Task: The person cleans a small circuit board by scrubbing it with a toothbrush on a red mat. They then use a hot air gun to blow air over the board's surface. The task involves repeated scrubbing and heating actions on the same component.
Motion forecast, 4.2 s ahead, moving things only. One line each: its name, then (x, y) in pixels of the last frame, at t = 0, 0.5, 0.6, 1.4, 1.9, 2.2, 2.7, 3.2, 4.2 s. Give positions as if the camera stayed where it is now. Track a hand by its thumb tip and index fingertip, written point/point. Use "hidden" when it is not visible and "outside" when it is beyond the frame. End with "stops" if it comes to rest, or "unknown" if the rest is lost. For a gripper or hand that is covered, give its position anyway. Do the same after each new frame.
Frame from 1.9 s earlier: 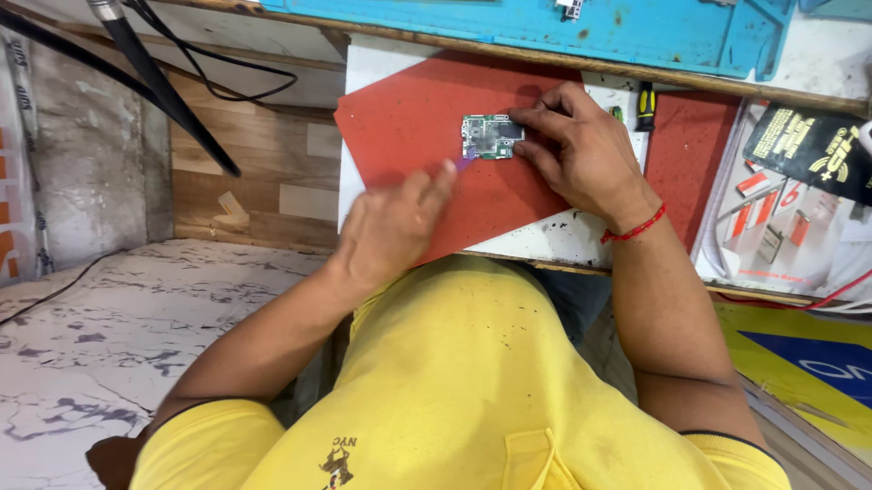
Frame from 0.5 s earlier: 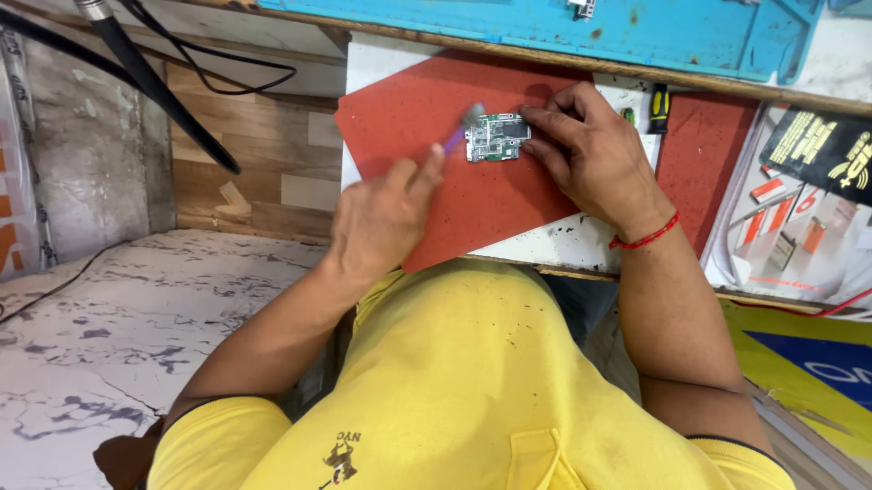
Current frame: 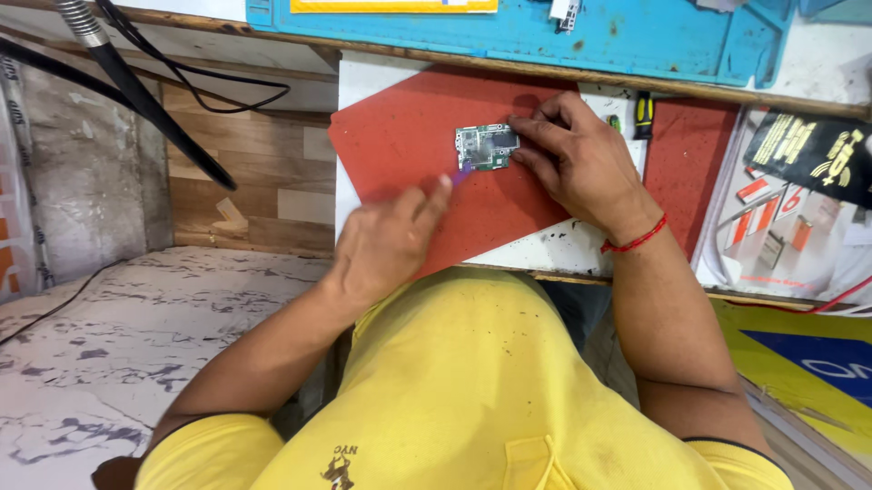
purple toothbrush: (448, 185) (454, 187) (441, 169) (453, 179) (452, 192) (432, 165) (435, 166) (450, 182) (465, 181)

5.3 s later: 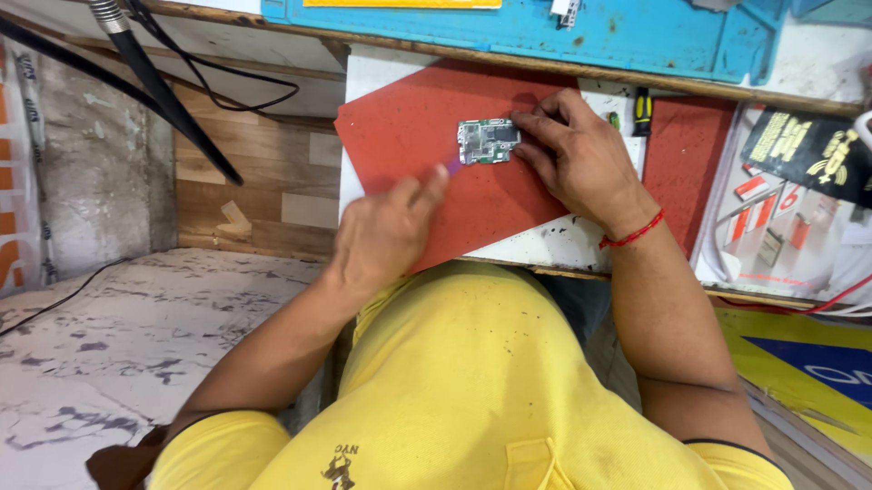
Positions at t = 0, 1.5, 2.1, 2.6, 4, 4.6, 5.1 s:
purple toothbrush: (446, 171) (450, 177) (457, 177) (452, 180) (454, 190) (549, 193) (512, 174)
left hand: (431, 206)/(443, 176) (424, 201)/(444, 169) (421, 205)/(446, 170) (412, 209)/(442, 170) (419, 228)/(447, 189) (494, 215)/(496, 205) (495, 178)/(473, 123)
right hand: (519, 152)/(516, 120) (522, 153)/(519, 119) (521, 154)/(519, 120) (521, 154)/(517, 121) (519, 155)/(514, 122) (542, 200)/(540, 187) (540, 229)/(514, 173)

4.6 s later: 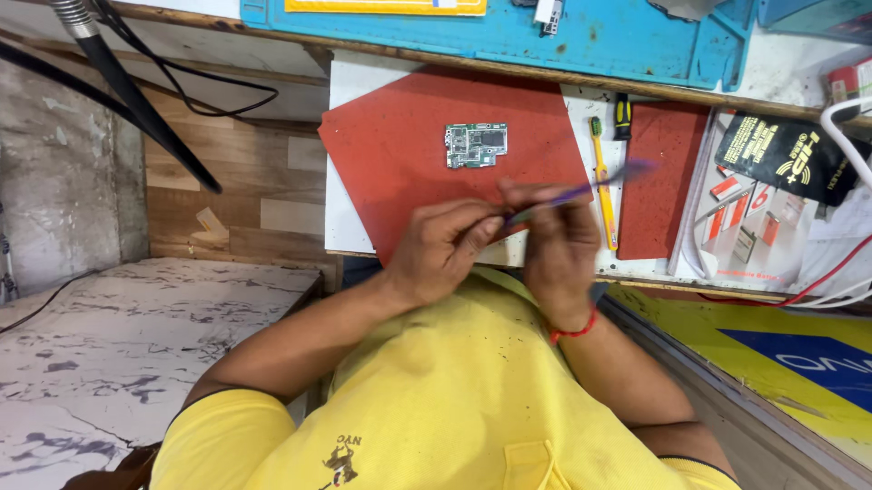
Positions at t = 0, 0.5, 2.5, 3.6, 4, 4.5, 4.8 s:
purple toothbrush: (552, 203) (512, 183) (626, 152) stops
small green circuit board: (476, 144) (497, 143) (486, 150) (494, 144) stops
black hot air gun: (75, 18) (75, 18) outside (361, 148) (379, 157) (377, 154) (375, 146)
left hand: (493, 223)/(494, 213) (492, 185)/(470, 131) outside (414, 127)/(423, 126) (429, 134)/(431, 118) (444, 142)/(440, 121) (442, 136)/(436, 115)
right hand: (540, 207)/(538, 194) (535, 234)/(510, 180) (537, 198)/(578, 155) (524, 164)/(523, 113) (531, 161)/(527, 122) (535, 154)/(530, 116) (533, 153)/(530, 117)

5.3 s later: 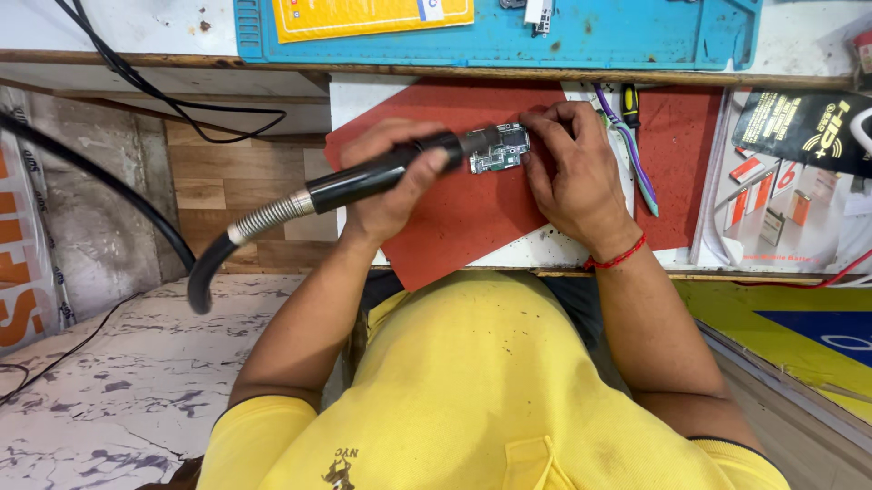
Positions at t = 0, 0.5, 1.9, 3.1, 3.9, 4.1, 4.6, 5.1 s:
black hot air gun: (381, 173) (388, 182) (396, 136) (359, 166) (376, 177) (375, 180) (382, 177) (375, 168)
left hand: (444, 156)/(437, 132) (444, 163)/(438, 135) (421, 104)/(435, 91) (402, 134)/(411, 126) (431, 161)/(436, 153) (427, 163)/(433, 150) (436, 156)/(438, 145) (422, 147)/(424, 132)
right hand: (530, 153)/(526, 117) (530, 157)/(524, 119) (529, 149)/(529, 109) (536, 153)/(525, 123) (531, 161)/(527, 125) (531, 160)/(527, 124) (535, 163)/(529, 124) (858, 439)/(707, 432)

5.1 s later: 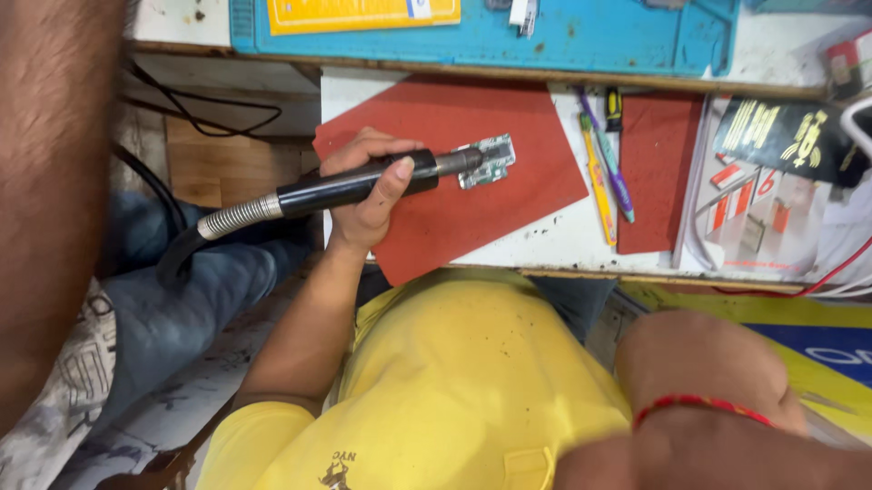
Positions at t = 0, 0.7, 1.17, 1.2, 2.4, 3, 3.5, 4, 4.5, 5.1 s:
black hot air gun: (360, 182) (362, 188) (359, 189) (362, 190) (375, 199) (370, 192) (369, 192) (379, 199) stops
left hand: (408, 163)/(411, 147) (410, 164)/(415, 148) (406, 169)/(413, 153) (408, 172)/(415, 157) (433, 179)/(428, 160) (432, 181)/(429, 165) (428, 176)/(425, 158) (436, 184)/(434, 164) stops
right hand: outside outside/(634, 449) (550, 397)/(520, 327) (519, 351)/(504, 289) (524, 181)/(516, 149) stops

